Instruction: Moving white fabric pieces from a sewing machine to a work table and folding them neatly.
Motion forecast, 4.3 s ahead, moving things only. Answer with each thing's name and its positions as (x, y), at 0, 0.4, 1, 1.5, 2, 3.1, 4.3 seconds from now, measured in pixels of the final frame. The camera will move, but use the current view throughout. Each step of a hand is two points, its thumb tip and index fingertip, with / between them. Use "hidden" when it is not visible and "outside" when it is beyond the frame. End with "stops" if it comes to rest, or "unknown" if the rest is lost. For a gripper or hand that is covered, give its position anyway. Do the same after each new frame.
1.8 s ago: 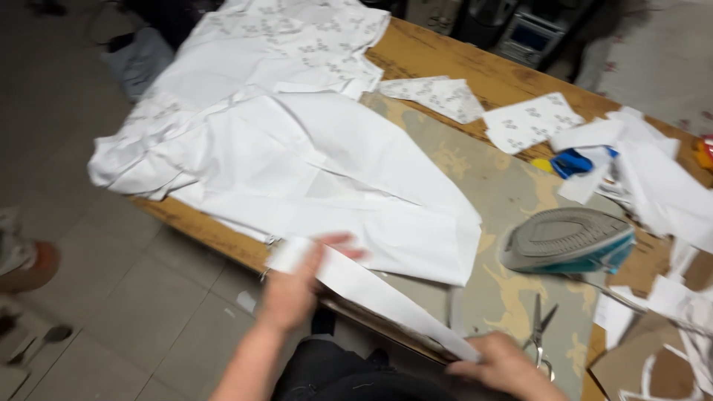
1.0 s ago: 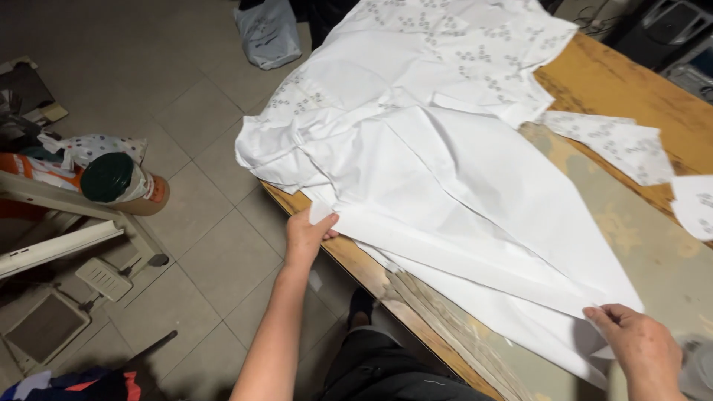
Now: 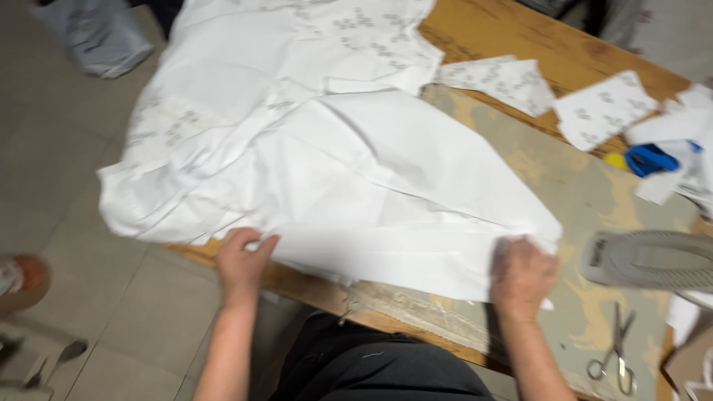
narrow white fabric strip: (384, 243) (386, 247) (387, 242) (386, 243) (381, 244) (418, 240) (401, 222)
left hand: (277, 238)/(261, 239) (264, 250)/(249, 255) (263, 247)/(250, 251) (264, 248)/(251, 248) (264, 248)/(250, 245) (265, 252)/(254, 255) (374, 300)/(355, 277)
right hand: (504, 260)/(509, 241) (535, 260)/(559, 248) (540, 229)/(544, 230) (534, 234)/(554, 228) (516, 234)/(520, 223) (520, 235)/(522, 222) outside

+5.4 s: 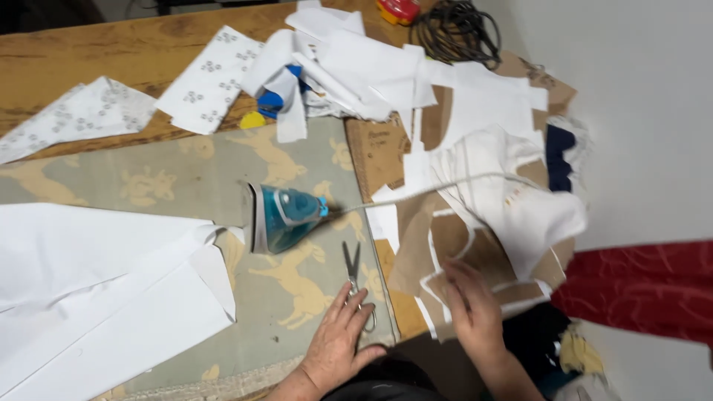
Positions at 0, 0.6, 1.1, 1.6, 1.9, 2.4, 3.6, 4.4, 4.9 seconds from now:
wide white fabric strip: (373, 65) (373, 65) (360, 18) (373, 187) (366, 208) (402, 252) outside (62, 389) (56, 392)
metal scissors: (354, 284) (390, 261) (395, 262) (396, 285) hidden hidden (391, 271) stops
left hand: (387, 350)/(372, 308) (425, 317)/(406, 281) (421, 307)/(402, 265) (404, 294)/(397, 262) (416, 284)/(417, 294) (347, 355)/(332, 339) outside outside outside
right hand: (452, 286)/(446, 271) (342, 96)/(341, 91) (431, 56)/(424, 14) (458, 285)/(437, 274) (436, 266)/(419, 275) (463, 164)/(472, 146) (217, 303)/(223, 300) (136, 296)/(155, 303) (136, 293)/(158, 296)

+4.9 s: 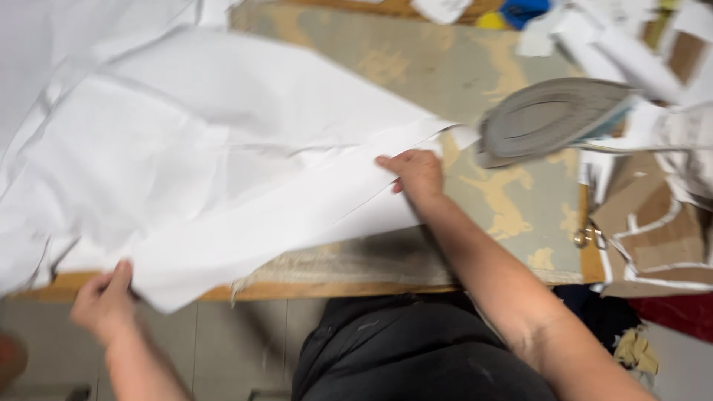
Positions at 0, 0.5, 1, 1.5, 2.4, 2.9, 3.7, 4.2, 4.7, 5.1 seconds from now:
wide white fabric strip: (267, 228) (390, 250) (597, 190) (654, 200) (652, 120) (651, 88) (651, 98) (651, 98) hidden hidden
stack of brown paper patterns and white cloth: (657, 212) (657, 212) (657, 212) (657, 212) (657, 212) (657, 212) (652, 200) (686, 187) outside outside
left hand: (122, 261)/(115, 274) (275, 256)/(269, 259) (664, 270)/(654, 265) (710, 256)/(703, 228) unknown
right hand: (375, 160)/(388, 170) (550, 215)/(551, 217) (678, 187)/(681, 183) (605, 98)/(626, 59) outside outside (711, 264)/outside (700, 257)/(702, 239) outside outside

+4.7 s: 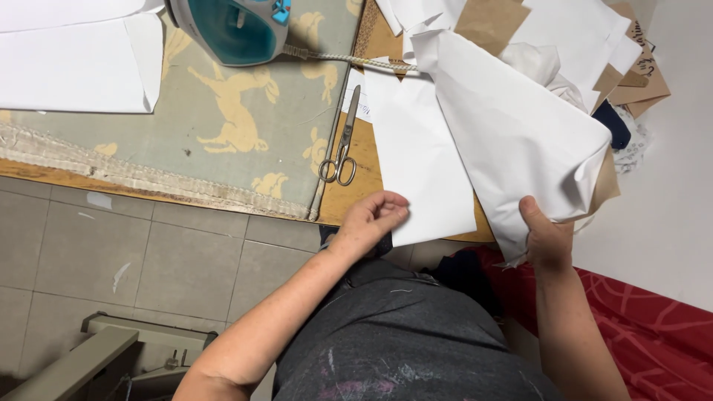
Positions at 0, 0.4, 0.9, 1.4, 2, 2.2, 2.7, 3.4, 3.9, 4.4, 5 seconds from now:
stack of brown paper patterns and white cloth: (524, 139) (534, 146) (564, 134) (589, 139) (592, 140) (588, 138) (584, 137) (562, 118) (441, 160) (448, 151) (448, 140)
angular white fabric offcut: (421, 167) (421, 167) (421, 167) (431, 170) (391, 66) (438, 134) (455, 194) (449, 189) (449, 189) hidden hidden
navy blue garment: (613, 123) (613, 123) (613, 123) (613, 123) (613, 123) (613, 123) (613, 123) (613, 123) (613, 123) (613, 123) (618, 147)
left hand: (407, 214)/(406, 202) (420, 119)/(402, 85) (450, 44)/(452, 32) (399, 234)/(417, 224) (335, 85)/(338, 96) (411, 197)/(432, 192) (433, 173)/(435, 168) (390, 88)/(401, 80) (385, 65)/(388, 58) (496, 144)/(519, 101) (532, 123)/(513, 106)
right hand: (518, 192)/(551, 168) (534, 206)/(559, 173) (568, 204)/(592, 169) (607, 180)/(646, 142) (617, 174)/(640, 151) (619, 171)/(640, 150) (611, 177)/(630, 155) (581, 175)/(600, 156) (424, 221)/(423, 179) (417, 244)/(425, 198) (618, 210)/(609, 209)

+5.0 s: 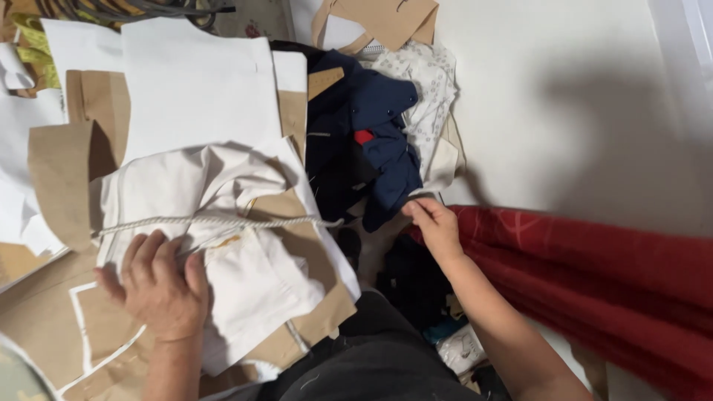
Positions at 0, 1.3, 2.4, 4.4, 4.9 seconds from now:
navy blue garment: (379, 134) (402, 70) (393, 68) (375, 24) (375, 24)
white floral-print fabric: (429, 95) (429, 95) (429, 95) (382, 61) (327, 87)
right hand: (410, 205)/(406, 205) (397, 120)/(398, 130) (396, 72)/(393, 74) (359, 106)/(380, 81) (363, 125)/(364, 121)

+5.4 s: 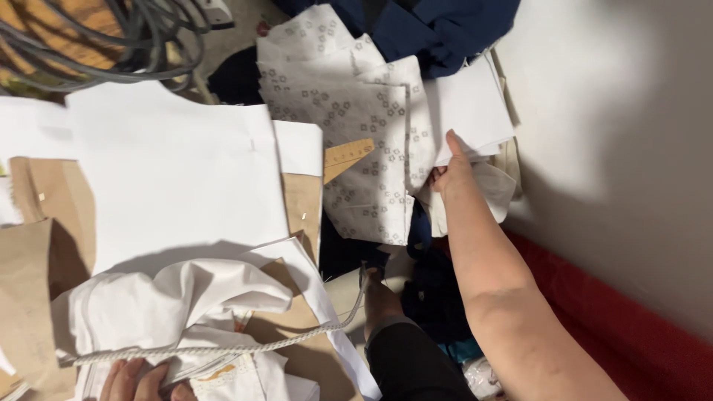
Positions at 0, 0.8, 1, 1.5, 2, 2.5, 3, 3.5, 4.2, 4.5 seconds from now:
large folded white fabric: (468, 109) (547, 329) outside outside outside outside outside outside hidden outside
left hand: (172, 383)/(163, 368) outside outside outside outside outside outside outside unknown
right hand: (445, 130)/(440, 153) outside outside outside outside outside outside outside unknown

